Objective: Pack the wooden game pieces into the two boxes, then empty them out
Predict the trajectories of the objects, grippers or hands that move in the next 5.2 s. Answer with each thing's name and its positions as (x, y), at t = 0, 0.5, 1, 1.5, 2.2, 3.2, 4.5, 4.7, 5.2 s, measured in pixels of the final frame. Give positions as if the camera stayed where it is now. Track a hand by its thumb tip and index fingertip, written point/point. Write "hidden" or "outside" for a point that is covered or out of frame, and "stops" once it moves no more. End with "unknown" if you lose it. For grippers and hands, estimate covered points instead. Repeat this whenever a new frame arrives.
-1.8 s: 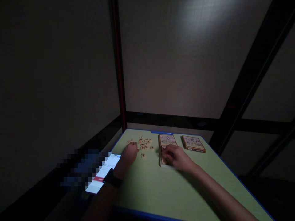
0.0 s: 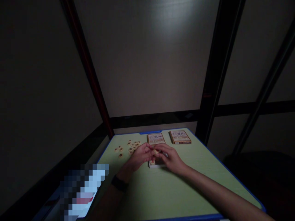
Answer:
round wooden chess piece: (153, 150) (154, 150) (155, 152) (154, 152) (157, 157) stops
round wooden chess piece: (157, 152) (158, 151) (157, 155) (158, 153) (158, 160) (158, 162) stops
left hand: (156, 152)/(152, 150) (155, 155)/(153, 147) (156, 153)/(156, 149) (155, 148)/(156, 149) (146, 141)/(145, 149) (152, 152)/(149, 165) (147, 151)/(147, 157) (146, 152)/(147, 156) (148, 154)/(149, 158)
right hand: (156, 153)/(151, 150) (157, 157)/(157, 151) (155, 161)/(156, 151) (158, 155)/(155, 149) (161, 160)/(160, 158) (158, 169)/(159, 163) (169, 144)/(166, 143) (167, 147)/(166, 145) (166, 148)/(164, 145)

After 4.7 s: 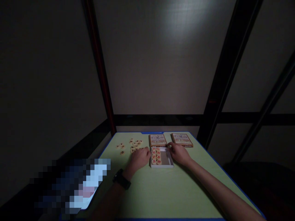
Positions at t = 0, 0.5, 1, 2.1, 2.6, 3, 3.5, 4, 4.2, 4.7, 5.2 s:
left hand: (148, 151)/(148, 155) (150, 153)/(150, 157) (134, 142)/(134, 144) (130, 144)/(133, 145) (130, 152)/(133, 151) (132, 150)/(132, 151) (131, 153)/(132, 154) (132, 150)/(131, 151) (137, 161)/(136, 157) (129, 157)/(132, 155) (128, 157)/(131, 153)
right hand: (169, 149)/(167, 146) (168, 149)/(166, 146) (168, 148)/(167, 146) (169, 148)/(167, 147) (169, 148)/(167, 148) (169, 148)/(167, 148) (170, 147)/(167, 146) (168, 145)/(166, 144) (155, 146)/(152, 146) (143, 147)/(140, 148) (142, 142)/(139, 141)

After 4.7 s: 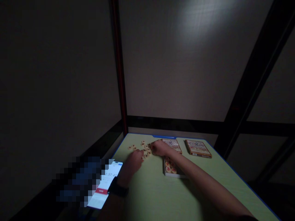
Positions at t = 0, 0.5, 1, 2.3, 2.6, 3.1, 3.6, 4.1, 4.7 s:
round wooden chess piece: hidden hidden (151, 148) (163, 155) (176, 155) stops
left hand: (141, 160)/(143, 158) (140, 160)/(143, 156) (147, 159)/(146, 157) (160, 159)/(160, 151) (154, 159)/(158, 154) (155, 161)/(158, 159) (155, 162)/(159, 161) stops
right hand: (155, 152)/(152, 151) (153, 146)/(151, 145) (156, 152)/(153, 151) (166, 157)/(162, 154) (179, 156)/(176, 155) (178, 157)/(175, 156) (177, 160)/(173, 156) stops

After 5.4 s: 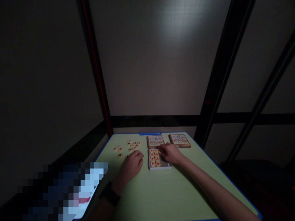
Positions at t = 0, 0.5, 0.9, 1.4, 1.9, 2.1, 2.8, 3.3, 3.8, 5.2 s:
left hand: (141, 159)/(144, 159) (117, 151)/(120, 150) (109, 152)/(118, 145) (120, 151)/(124, 149) (118, 150)/(123, 147) (121, 151)/(124, 149) (127, 158)/(129, 157) (133, 160)/(130, 157) (130, 164)/(128, 158) (143, 144)/(145, 144)
right hand: (161, 154)/(159, 150) (162, 151)/(159, 147) (163, 148)/(161, 147) (163, 149)/(160, 148) (164, 148)/(160, 148) (163, 148)/(160, 148) (165, 147)/(161, 147) (165, 147)/(162, 148) (148, 143)/(143, 144) (164, 153)/(164, 152)

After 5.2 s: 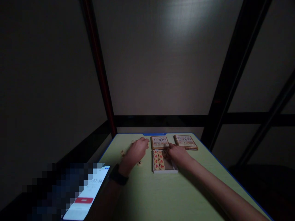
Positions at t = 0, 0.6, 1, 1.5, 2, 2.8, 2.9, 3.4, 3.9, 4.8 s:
round wooden chess piece: (147, 144) (156, 151) (158, 152) (161, 155) (168, 152) (167, 154) (167, 154) (168, 153) hidden hidden
left hand: (147, 145)/(149, 145) (155, 153)/(160, 151) (157, 154)/(162, 151) (162, 159)/(160, 146) (155, 150)/(156, 146) (139, 155)/(139, 154) (139, 163)/(139, 159) (130, 161)/(133, 153) (120, 157)/(125, 153) (131, 143)/(134, 143)
right hand: (168, 155)/(168, 153) (170, 154)/(170, 154) (170, 153)/(170, 153) (162, 158)/(156, 154) (171, 154)/(167, 152) (170, 153)/(166, 150) (170, 153)/(166, 149) (170, 148)/(167, 147) (141, 147)/(140, 147) (141, 143)/(139, 140)

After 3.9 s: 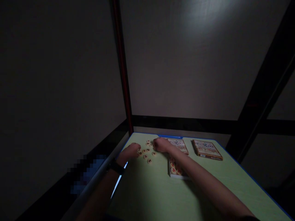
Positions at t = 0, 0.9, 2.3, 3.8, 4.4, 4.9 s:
round wooden chess piece: (154, 144) (154, 141) (183, 156) (183, 162) hidden hidden
left hand: (136, 155)/(141, 151) (147, 142)/(150, 142) (174, 149)/(171, 150) (151, 145)/(154, 145) (139, 152)/(143, 153) (139, 153)/(144, 153)
right hand: (156, 147)/(155, 147) (157, 144)/(154, 140) (183, 160)/(180, 156) (187, 161)/(183, 161) (157, 154)/(153, 153) (151, 156)/(149, 156)

